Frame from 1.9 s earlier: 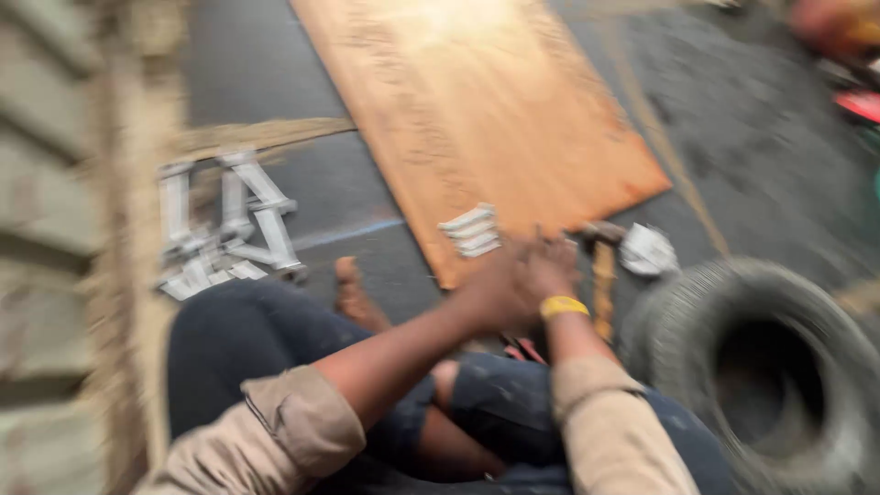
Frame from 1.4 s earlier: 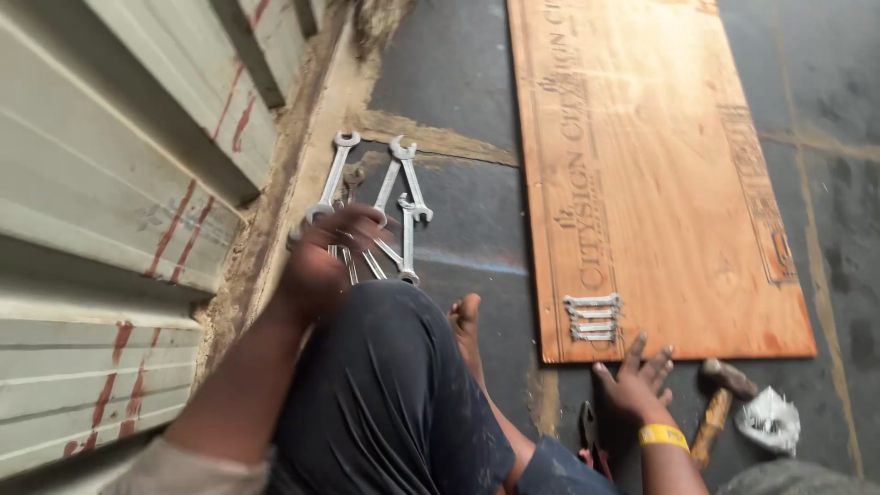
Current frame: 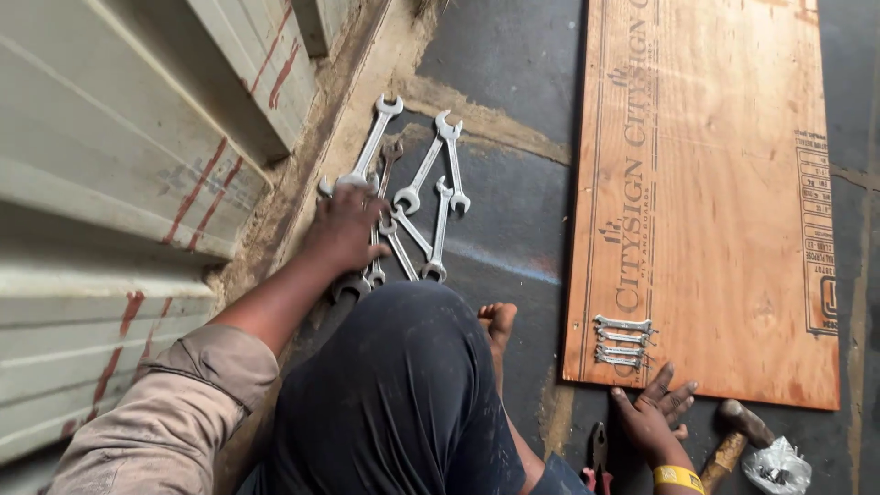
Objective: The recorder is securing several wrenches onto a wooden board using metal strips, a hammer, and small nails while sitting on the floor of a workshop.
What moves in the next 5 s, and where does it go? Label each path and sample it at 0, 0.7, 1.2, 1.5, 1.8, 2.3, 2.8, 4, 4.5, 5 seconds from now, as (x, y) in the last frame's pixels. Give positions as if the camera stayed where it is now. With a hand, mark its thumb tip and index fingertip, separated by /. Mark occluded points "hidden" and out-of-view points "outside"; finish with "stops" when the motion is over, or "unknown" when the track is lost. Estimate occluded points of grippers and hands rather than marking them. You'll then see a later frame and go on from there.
left hand: (386, 258)/(382, 212) (365, 182)/(380, 181) (382, 295)/(402, 273) (413, 287)/(426, 264) (412, 266)/(416, 263) (551, 282)/(551, 273) (620, 328)/(631, 321) outside outside (590, 355)/(599, 357)
right hand: (614, 389)/(674, 367) (615, 391)/(678, 368) (614, 418)/(608, 400) (613, 422)/(682, 400) (608, 425)/(678, 403) (601, 420)/(668, 395) (603, 420)/(671, 397) outside outside outside

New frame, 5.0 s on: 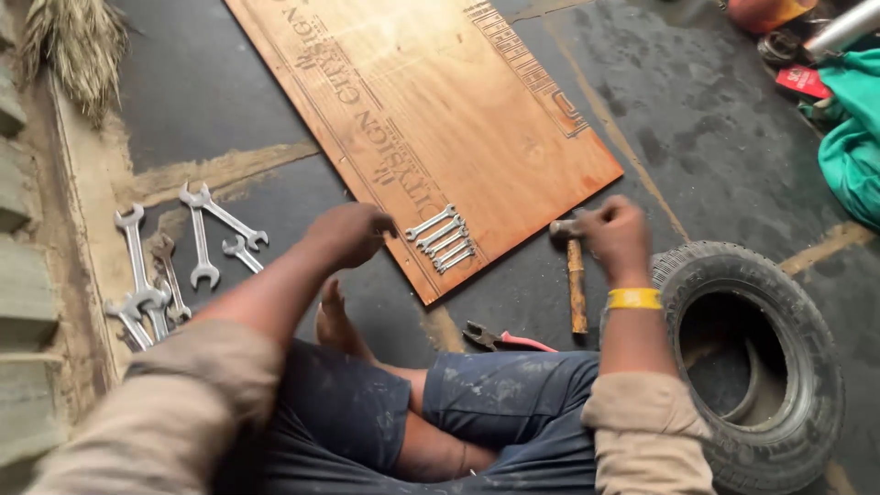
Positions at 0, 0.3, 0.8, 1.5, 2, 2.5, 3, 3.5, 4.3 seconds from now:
small steel nail: hidden (484, 249) (477, 260) (445, 238) (418, 220) (405, 227) (407, 225) (408, 214) (398, 220)
left hand: (375, 239)/(386, 236) (381, 233)/(409, 223) (393, 227)/(410, 233) (384, 222)/(415, 215) (387, 232)/(416, 230) (394, 238)/(410, 225) (405, 239)/(415, 227) (409, 221)/(407, 220) (398, 229)/(399, 223)
right hand: (577, 218)/(591, 228) (489, 250)/(504, 253) (476, 264)/(491, 258) (480, 220)/(481, 204) (421, 221)/(426, 218) (408, 232)/(406, 222) (422, 224)/(426, 210) (561, 219)/(566, 210) (436, 242)/(421, 215)

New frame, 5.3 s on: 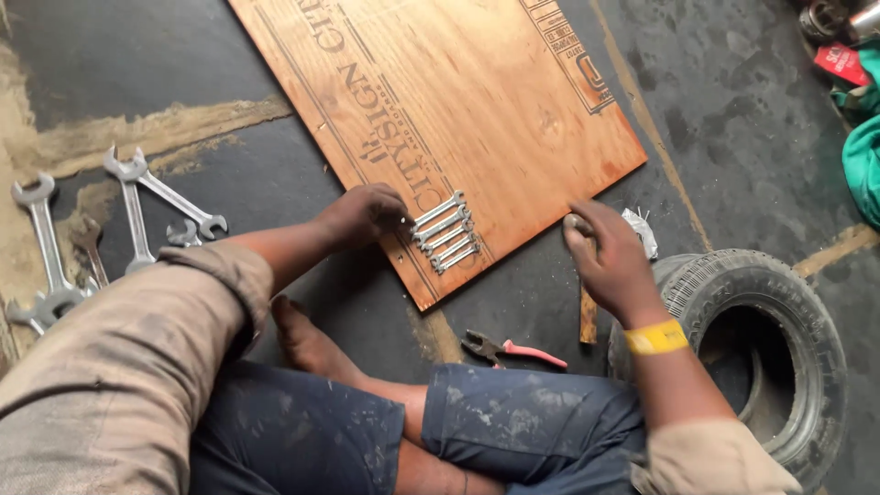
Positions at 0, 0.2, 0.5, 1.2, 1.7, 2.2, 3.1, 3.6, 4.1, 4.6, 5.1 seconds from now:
wooden-handled hammer: (587, 296) (587, 296) (588, 256) (418, 226) (408, 227) (418, 228) (421, 217) (453, 219) (443, 211) (447, 211) (441, 227)
small steel nail: (404, 221) (409, 219) (413, 220) (409, 222) (407, 222) (423, 211) stops
left hand: (395, 225)/(405, 221) (402, 229)/(411, 225) (407, 228)/(415, 224) (409, 234)/(416, 229) (404, 236)/(415, 228) (406, 248)/(419, 217) (394, 254)/(418, 203) (386, 235)/(420, 199) (403, 232)/(422, 198) (422, 229)/(427, 221) (417, 221)/(418, 190)
right hand: (565, 237)/(569, 207) (601, 264)/(611, 242) (583, 280)/(623, 276) (461, 271)/(470, 257) (458, 272)/(465, 255) (461, 268)/(469, 252) (460, 258)/(469, 247) (491, 262)/(493, 252) (476, 248)/(485, 247) (474, 246)/(484, 246) (462, 260)/(469, 253)

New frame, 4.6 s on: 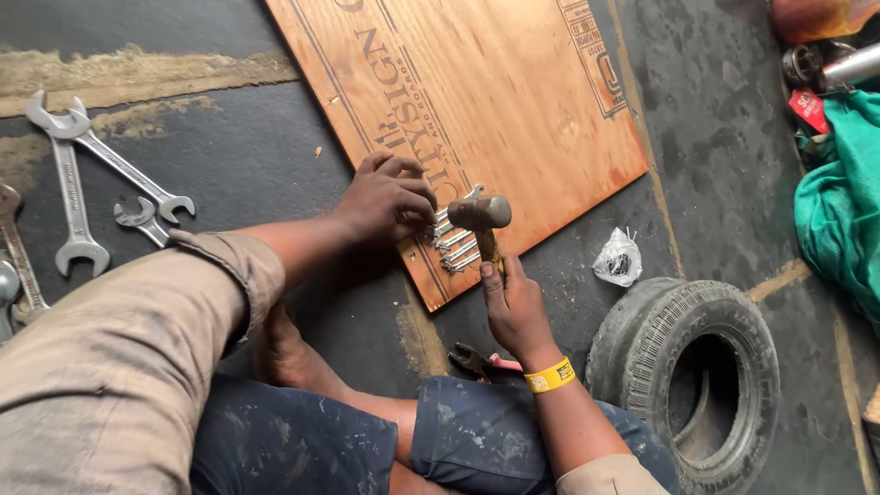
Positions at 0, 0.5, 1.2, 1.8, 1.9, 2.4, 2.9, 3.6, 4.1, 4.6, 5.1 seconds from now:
wooden-handled hammer: (485, 237) (470, 250) (486, 264) (503, 270) (514, 280) (535, 299) (582, 276) (602, 283) (607, 321) stops
left hand: (420, 233)/(427, 225) (418, 225)/(424, 190) (414, 203)/(432, 166) (409, 200)/(429, 169) (410, 200)/(431, 169) (410, 199)/(429, 166) (408, 197)/(427, 165) (399, 258)/(426, 197) (398, 326)/(400, 267) (404, 336)/(396, 271) (408, 343)/(397, 283)
right hand: (486, 265)/(491, 263) (469, 277)/(473, 268) (472, 291)/(471, 297) (477, 305)/(483, 307) (482, 308)/(481, 312) (475, 310)/(473, 305) (542, 307)/(547, 299) (557, 282)/(582, 267) (438, 244)/(440, 205) (458, 236)/(444, 207) (561, 217)/(557, 201)

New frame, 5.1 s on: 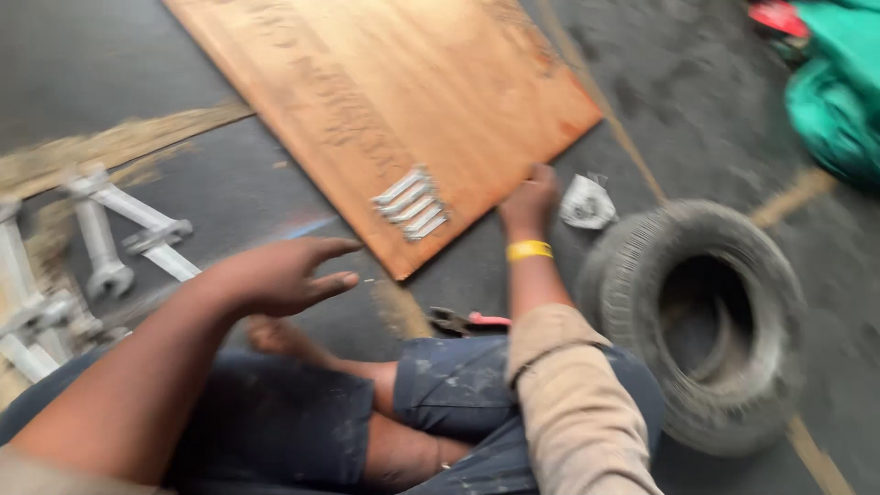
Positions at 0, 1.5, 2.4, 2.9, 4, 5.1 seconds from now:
wooden-handled hammer: (538, 241) (538, 241) (538, 241) (538, 241) hidden (528, 215)
small steel nail: hidden (720, 148) (517, 175) (425, 187) (420, 195) (427, 204)
left hand: (354, 284)/(352, 248) (374, 210)/(364, 230) (371, 216)/(361, 243) (380, 189)/(381, 177) (417, 198)/(417, 191) (423, 202)/(423, 200)
right hand: (521, 177)/(515, 164) (678, 166)/(670, 163) (553, 202)/(552, 176) (433, 182)/(437, 174) (479, 190)/(490, 177) (511, 232)/(519, 239)

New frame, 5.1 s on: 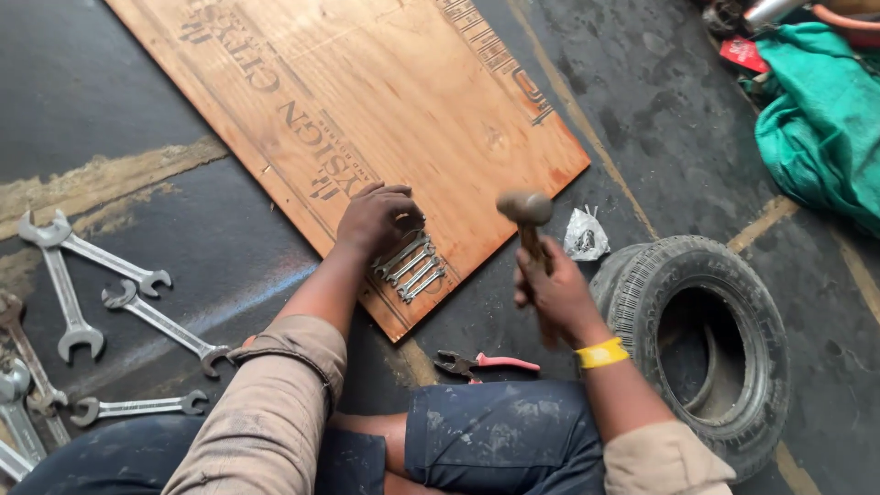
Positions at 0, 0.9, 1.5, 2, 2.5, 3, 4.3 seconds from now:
wooden-handled hammer: (531, 241) (473, 227) (473, 226) (442, 220) (464, 207) (439, 226) (505, 229)
left hand: (415, 221)/(415, 219) (413, 224)/(418, 220) (343, 174)/(356, 142) (366, 184)/(387, 175) (393, 207)/(399, 208) (363, 179)/(383, 173) (385, 385)/(399, 355)
right hand: (510, 255)/(515, 260) (476, 244)/(480, 247) (487, 239)/(488, 233) (460, 238)/(472, 240) (473, 223)/(478, 238) (457, 242)/(473, 247) (503, 229)/(505, 231)

